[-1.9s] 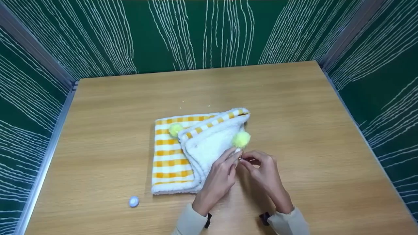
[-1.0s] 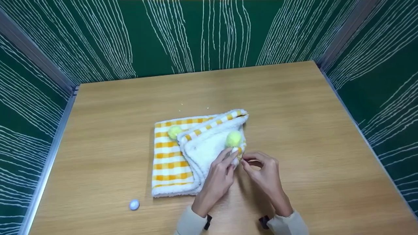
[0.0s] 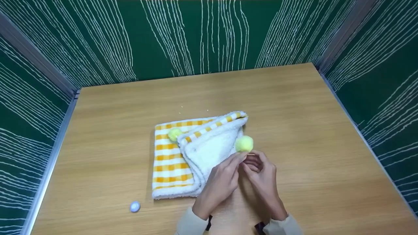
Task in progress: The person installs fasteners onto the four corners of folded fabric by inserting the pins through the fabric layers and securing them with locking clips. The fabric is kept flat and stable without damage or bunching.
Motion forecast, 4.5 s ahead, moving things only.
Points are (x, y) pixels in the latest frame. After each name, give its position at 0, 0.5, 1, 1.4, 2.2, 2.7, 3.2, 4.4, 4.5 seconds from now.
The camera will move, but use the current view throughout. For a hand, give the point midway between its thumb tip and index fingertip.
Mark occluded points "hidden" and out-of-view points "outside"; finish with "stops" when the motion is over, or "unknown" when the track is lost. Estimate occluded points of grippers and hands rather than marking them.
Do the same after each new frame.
yellow pom-pom pin: (244, 144) (250, 147) (246, 149) (247, 149) stops
left hand: (250, 158) (252, 159) (243, 167) (223, 172) (178, 179) (154, 185) (146, 196) (148, 200) (150, 196)

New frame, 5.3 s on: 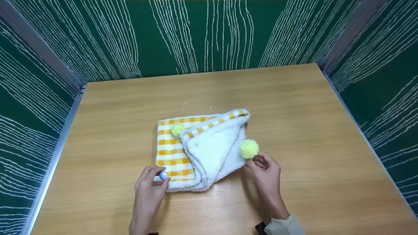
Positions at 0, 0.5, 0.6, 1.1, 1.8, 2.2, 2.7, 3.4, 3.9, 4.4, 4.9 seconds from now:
yellow pom-pom pin: (249, 149) (248, 150) (248, 150) (247, 151) (247, 151) (247, 151) (246, 150) (247, 151) (249, 153) (251, 152) (236, 146)
small pale blue locking clip: (163, 176) (179, 170) (182, 170) (204, 164) (222, 155) (227, 152) (232, 152) (235, 155) (237, 157) hidden hidden
left hand: (176, 173) (192, 168) (196, 168) (218, 163) (234, 155) (239, 153) (245, 152) (250, 157) (252, 158) (253, 157) (237, 149)
right hand: (256, 155) (257, 156) (257, 156) (257, 156) (257, 156) (256, 156) (254, 155) (257, 155) (257, 155) (259, 154) (245, 148)

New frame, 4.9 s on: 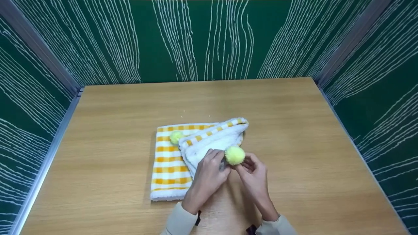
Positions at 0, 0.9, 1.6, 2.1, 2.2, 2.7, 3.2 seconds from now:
yellow pom-pom pin: (234, 155) (201, 150) (195, 141) (195, 141) (195, 141) (205, 142) (246, 158)
yellow pom-pom pin: (176, 137) (176, 137) (176, 137) (176, 137) (176, 137) (177, 144) (213, 149)
left hand: (236, 159) (209, 148) (192, 145) (193, 144) (194, 145) (206, 145) (247, 164)
right hand: (244, 158) (215, 153) (210, 157) (207, 152) (206, 150) (215, 156) (247, 166)

